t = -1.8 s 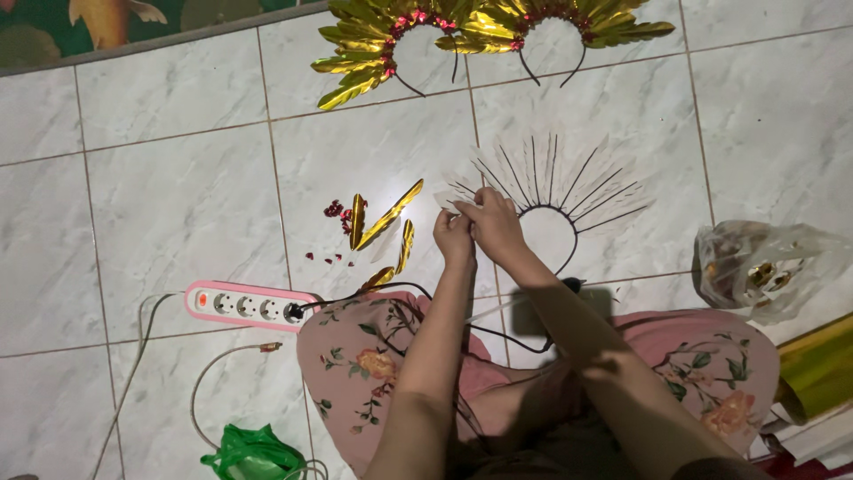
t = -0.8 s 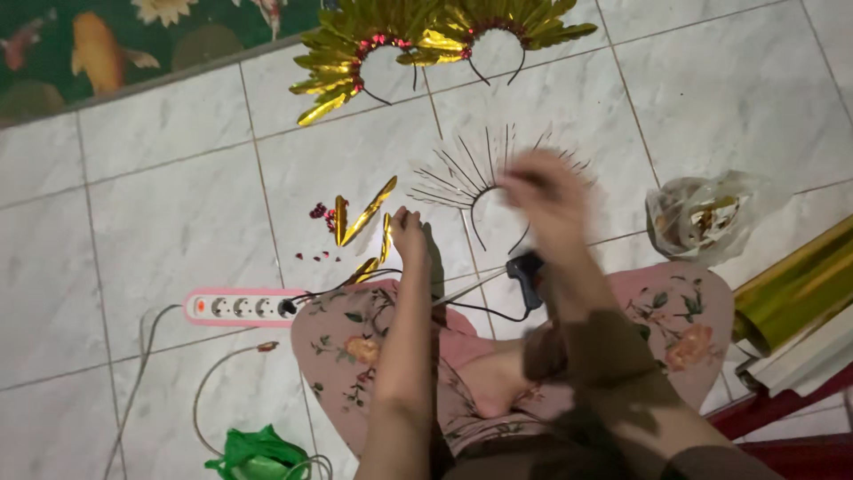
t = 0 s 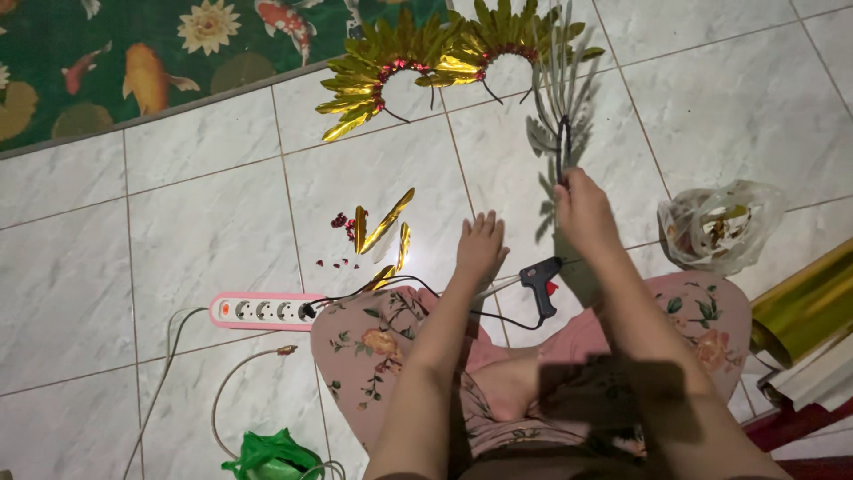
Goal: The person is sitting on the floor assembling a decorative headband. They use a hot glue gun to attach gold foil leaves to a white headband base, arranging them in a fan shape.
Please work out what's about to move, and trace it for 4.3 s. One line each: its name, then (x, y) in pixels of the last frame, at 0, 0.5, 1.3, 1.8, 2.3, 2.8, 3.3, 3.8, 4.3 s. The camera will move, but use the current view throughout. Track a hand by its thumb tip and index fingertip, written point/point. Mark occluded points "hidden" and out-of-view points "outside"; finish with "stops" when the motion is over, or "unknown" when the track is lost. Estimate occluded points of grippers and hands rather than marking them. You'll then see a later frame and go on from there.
black headband with gold foil leaves: (561, 117) (476, 143) (484, 185) (481, 184) (480, 177) (484, 171) stops
black hot glue gun: (541, 280) (541, 280) (541, 280) (541, 280) (541, 280) (541, 280) (541, 280) (541, 280) (517, 271)
long translucent glue stick: (498, 287) (498, 287) (498, 287) (498, 287) (498, 287) (498, 287) (498, 287) (498, 287) (454, 286)
left hand: (504, 249)/(498, 219) (415, 219)/(438, 215) (454, 229)/(452, 230) (436, 225)/(433, 204) (449, 221)/(446, 201) (452, 221)/(452, 202) (456, 217)/(451, 194) (457, 214)/(447, 192) (387, 243)/(380, 242)
right hand: (558, 186)/(564, 177) (515, 208)/(512, 204) (510, 236)/(514, 235) (487, 232)/(486, 231) (493, 228)/(489, 214) (460, 223)/(463, 223) (464, 226)/(465, 226) (465, 226)/(467, 228) (504, 277)/(529, 261)

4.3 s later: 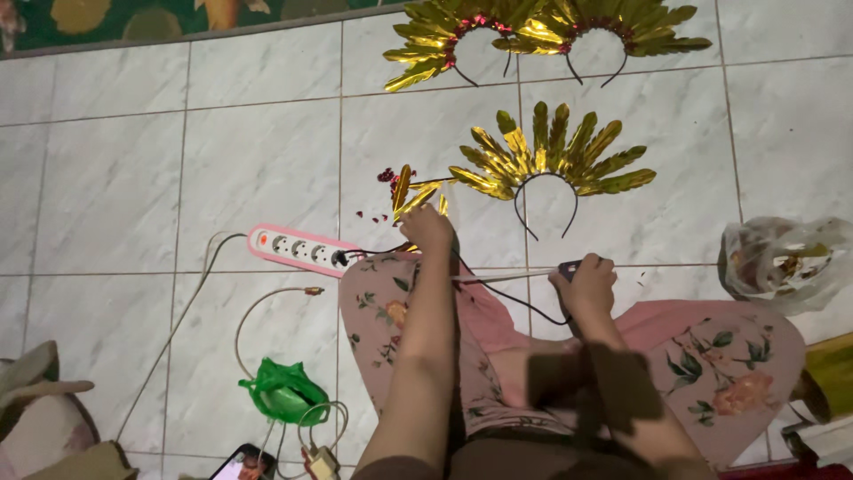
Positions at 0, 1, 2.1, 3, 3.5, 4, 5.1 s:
black hot glue gun: (570, 273) (634, 251) (610, 229) (629, 219) (601, 240) (563, 242) (583, 231)
long translucent glue stick: (501, 276) (544, 279) (717, 277) (687, 330) (709, 267) (702, 251) (709, 273)
gold foil leaf with white back: hidden (498, 208) (535, 209) (569, 229) (542, 218) (543, 216) (535, 215)
left hand: (436, 215)/(429, 212) (501, 201)/(501, 196) (522, 211)/(521, 209) (538, 235)/(553, 202) (521, 224)/(533, 196) (502, 194)/(540, 198) (514, 212)/(525, 200)
right hand: (554, 276)/(585, 265) (619, 272)/(652, 250) (588, 242)/(586, 236) (589, 229)/(631, 209) (589, 252)/(580, 252) (558, 253)/(558, 254) (575, 239)/(572, 237)

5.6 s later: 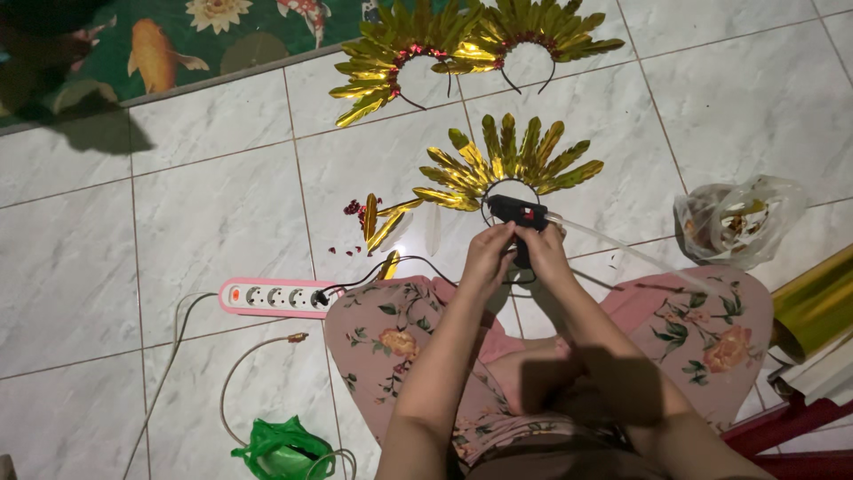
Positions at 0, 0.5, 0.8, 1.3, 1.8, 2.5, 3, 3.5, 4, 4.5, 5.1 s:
black hot glue gun: (517, 216) (509, 215) (512, 217) (513, 220) (512, 217) (516, 219) (515, 216) (529, 207) (523, 230) (511, 238) (515, 235)
long translucent glue stick: (634, 252) (665, 249) (650, 242) (659, 246) (638, 271) (649, 262) (635, 271) (635, 260) (656, 229) (644, 229) (648, 228)
left hand: (509, 226)/(513, 229) (499, 219)/(505, 222) (500, 222)/(511, 223) (501, 225)/(505, 232) (501, 224)/(511, 226) (507, 228)/(512, 237) (507, 225)/(515, 232) (499, 235)/(488, 201) (472, 229)/(463, 190) (461, 217)/(465, 193) (470, 226)/(466, 195)
right hand: (521, 227)/(519, 226) (581, 217)/(578, 216) (558, 220)/(558, 220) (554, 213)/(556, 225) (539, 227)/(548, 218) (544, 222)/(552, 224) (521, 233)/(534, 216) (534, 219)/(537, 205) (534, 236)/(533, 227) (521, 244)/(519, 233) (521, 243)/(524, 233)

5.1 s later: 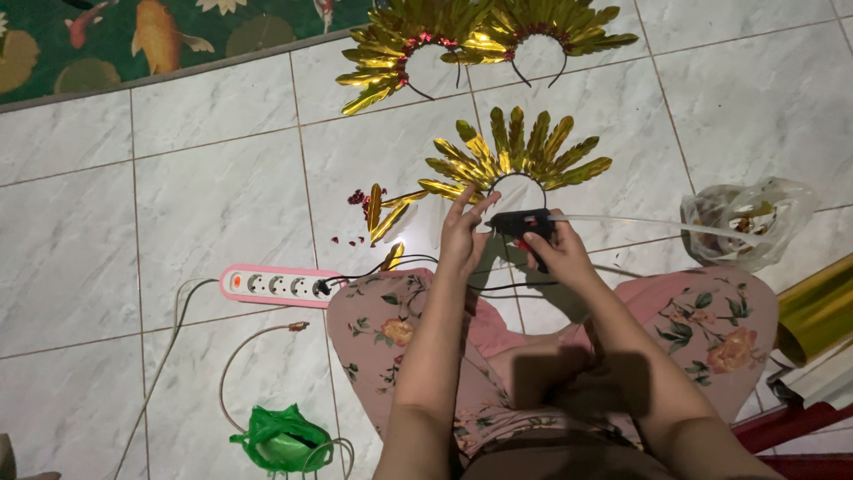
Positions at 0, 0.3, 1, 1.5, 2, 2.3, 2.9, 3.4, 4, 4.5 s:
black hot glue gun: (524, 227) (525, 227) (531, 222) (541, 216) (549, 215) (552, 216) (554, 258) (557, 272) stops
long translucent glue stick: (661, 224) (663, 222) (667, 224) (682, 230) (691, 235) (693, 239) (497, 315) (497, 297) (493, 285) (493, 285)
gold foil leaf with white back: (494, 209) (496, 208) (495, 209) (497, 209) (497, 211) (497, 213) (482, 213) (478, 214) (503, 226) (506, 227)
left hand: (477, 217)/(473, 184) (478, 218)/(474, 185) (479, 213)/(472, 186) (478, 213)/(471, 187) (479, 214)/(472, 189) (478, 217)/(471, 191) (460, 217)/(456, 190) (459, 226)/(454, 189) (478, 231)/(484, 203) (482, 229)/(484, 200)
right hand: (528, 236)/(532, 225) (528, 236)/(532, 225) (532, 231)/(538, 221) (541, 226)/(548, 218) (548, 222)/(555, 215) (550, 223)/(557, 216) (550, 275)/(560, 255) (546, 264)/(567, 248) (518, 224)/(511, 211) (529, 227)/(523, 215)

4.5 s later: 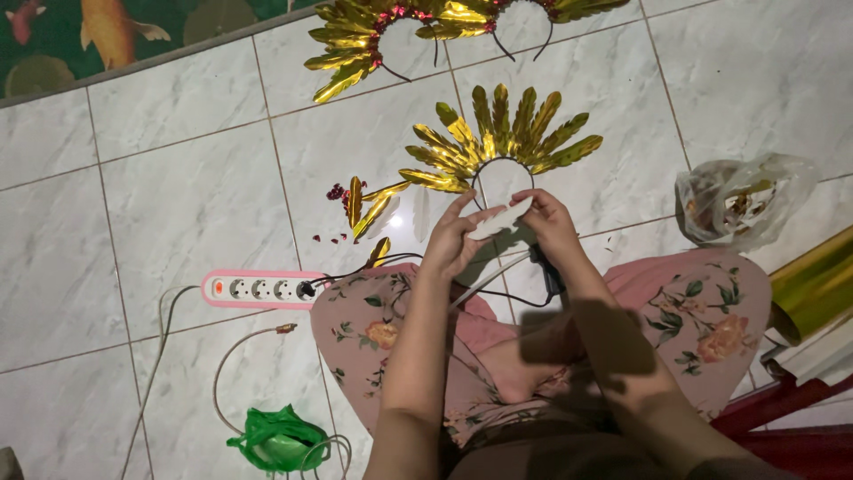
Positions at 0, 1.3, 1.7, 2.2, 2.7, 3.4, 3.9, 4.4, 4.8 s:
black hot glue gun: (546, 267) (554, 258) (555, 238) (538, 224) (531, 224) (530, 225) (535, 224) (527, 226) (522, 237)
long translucent glue stick: (488, 280) (497, 282) (497, 292) (688, 266) (676, 260) (675, 272) (678, 275) (672, 272) (667, 276)
gold foil leaf with white back: (500, 219) (491, 214) (467, 202) (487, 205) stops
left hand: (473, 223)/(475, 190) (486, 223)/(490, 218) (462, 211)/(463, 202) (480, 215)/(482, 204) (486, 219)/(488, 207) stops
right hand: (524, 217)/(517, 204) (541, 266)/(559, 251) (548, 253)/(568, 235) (538, 237)/(538, 236) (530, 237)/(534, 228) (528, 239)/(536, 229) (532, 239)/(539, 230) (526, 241)/(533, 233) (523, 252)/(529, 241)

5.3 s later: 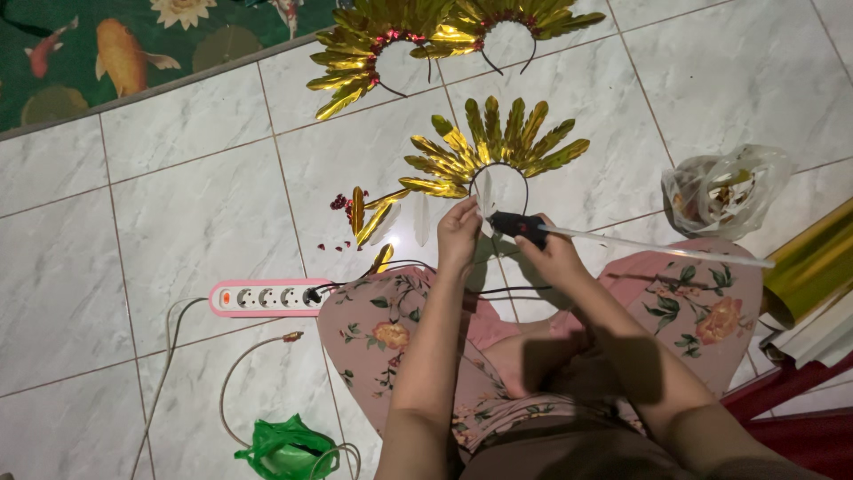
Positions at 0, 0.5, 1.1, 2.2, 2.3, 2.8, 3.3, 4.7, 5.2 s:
black headband with gold foil leaves: (496, 156) (496, 156) (496, 156) (496, 156) (496, 156) (496, 156) (496, 156) (474, 159) (471, 157)
black hot glue gun: (518, 228) (522, 230) (562, 244) (548, 274) stops
long translucent glue stick: (657, 249) (659, 250) (496, 278) (467, 285) stops
gold foil leaf with white back: (481, 204) (481, 198) (438, 192) (465, 233) (466, 234) (496, 210) (445, 185) (429, 191) (427, 190)
left hand: (478, 216)/(479, 198) (476, 213)/(477, 195) (437, 205)/(432, 191) (468, 224)/(467, 225) (468, 223)/(468, 226) (427, 220)/(433, 209) (426, 181)/(431, 178) (409, 180)/(409, 182) (406, 179)/(406, 180)
right hand: (519, 238)/(526, 230) (522, 242)/(528, 232) (555, 254)/(565, 235) (499, 221)/(495, 224) (502, 221)/(497, 222) (519, 212)/(517, 211) (470, 181)/(470, 180) (457, 196)/(459, 195) (451, 196)/(450, 192)

